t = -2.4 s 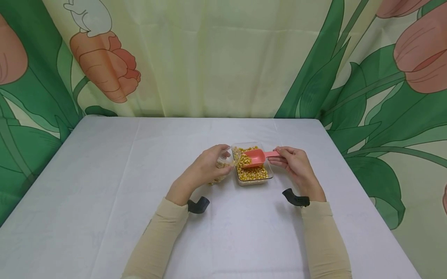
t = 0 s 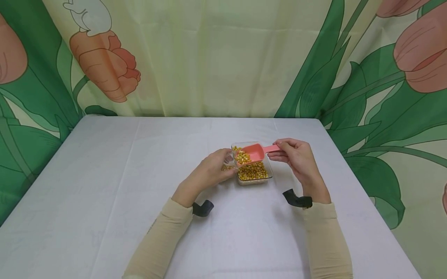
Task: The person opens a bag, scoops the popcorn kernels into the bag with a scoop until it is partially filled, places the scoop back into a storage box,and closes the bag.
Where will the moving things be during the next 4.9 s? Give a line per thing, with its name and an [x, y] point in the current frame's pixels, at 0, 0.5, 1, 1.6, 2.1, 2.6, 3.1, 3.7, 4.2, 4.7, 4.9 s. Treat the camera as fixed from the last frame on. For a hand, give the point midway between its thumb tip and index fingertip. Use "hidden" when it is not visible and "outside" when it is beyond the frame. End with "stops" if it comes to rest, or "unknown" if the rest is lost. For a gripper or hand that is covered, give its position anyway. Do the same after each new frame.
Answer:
pink plastic scoop: [255, 153] [252, 154] [251, 154] [253, 153] [262, 149] [266, 150] [265, 153] [261, 156] [260, 157] [257, 158] [256, 158]
right hand: [278, 142] [274, 142] [273, 142] [277, 141] [287, 138] [288, 138] [282, 141] [276, 145] stops

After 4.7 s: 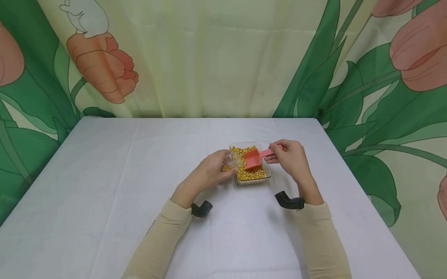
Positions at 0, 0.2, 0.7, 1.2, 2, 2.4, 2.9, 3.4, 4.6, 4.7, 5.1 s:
pink plastic scoop: [255, 158] [254, 158] [251, 160] [252, 159] [255, 157] [255, 157] [258, 154] [261, 150] [253, 153] stops
right hand: [273, 146] [272, 146] [268, 148] [270, 148] [274, 147] [276, 148] [279, 146] [283, 142] [275, 142] stops

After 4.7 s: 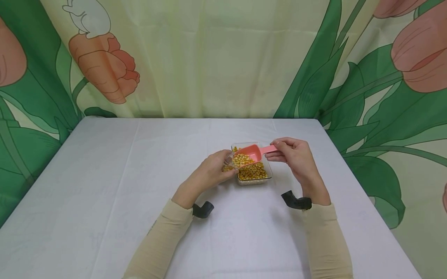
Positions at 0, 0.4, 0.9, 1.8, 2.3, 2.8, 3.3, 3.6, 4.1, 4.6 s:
pink plastic scoop: [254, 153] [252, 154] [251, 154] [261, 149] [265, 150] [264, 151] [261, 154] [258, 155] [256, 156] [251, 157]
right hand: [275, 143] [273, 143] [274, 142] [285, 140] [286, 139] [281, 141] [276, 143] [274, 144] [273, 145] [269, 146]

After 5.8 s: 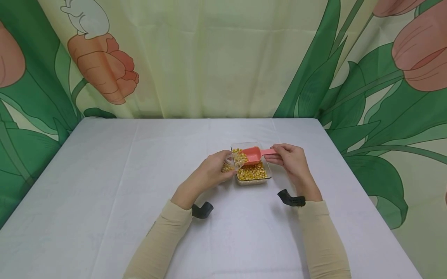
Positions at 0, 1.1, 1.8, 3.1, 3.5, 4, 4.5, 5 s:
pink plastic scoop: [254, 155] [260, 150] [260, 147] [249, 153] [249, 154] [254, 150] [263, 144] [259, 157]
left hand: [236, 164] [236, 163] [236, 163] [236, 163] [236, 164] [235, 162] [233, 157] [231, 152]
right hand: [276, 145] [283, 142] [284, 138] [272, 142] [273, 142] [278, 139] [289, 135] [279, 146]

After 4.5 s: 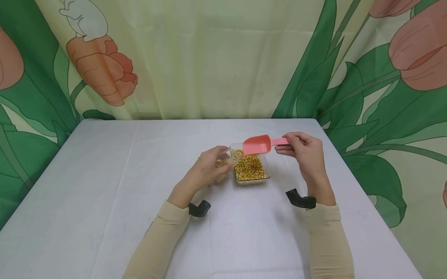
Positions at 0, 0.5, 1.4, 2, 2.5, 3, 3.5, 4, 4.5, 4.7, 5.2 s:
pink plastic scoop: [262, 144] [257, 157] [255, 162] [259, 161] stops
left hand: [232, 158] [230, 153] [231, 155] [227, 147] [225, 149] [222, 148] [210, 148] [209, 153] [208, 154] [209, 154] [212, 154]
right hand: [287, 135] [278, 146] [277, 144] [256, 153] [237, 170] [233, 173] [239, 159] [234, 156] stops

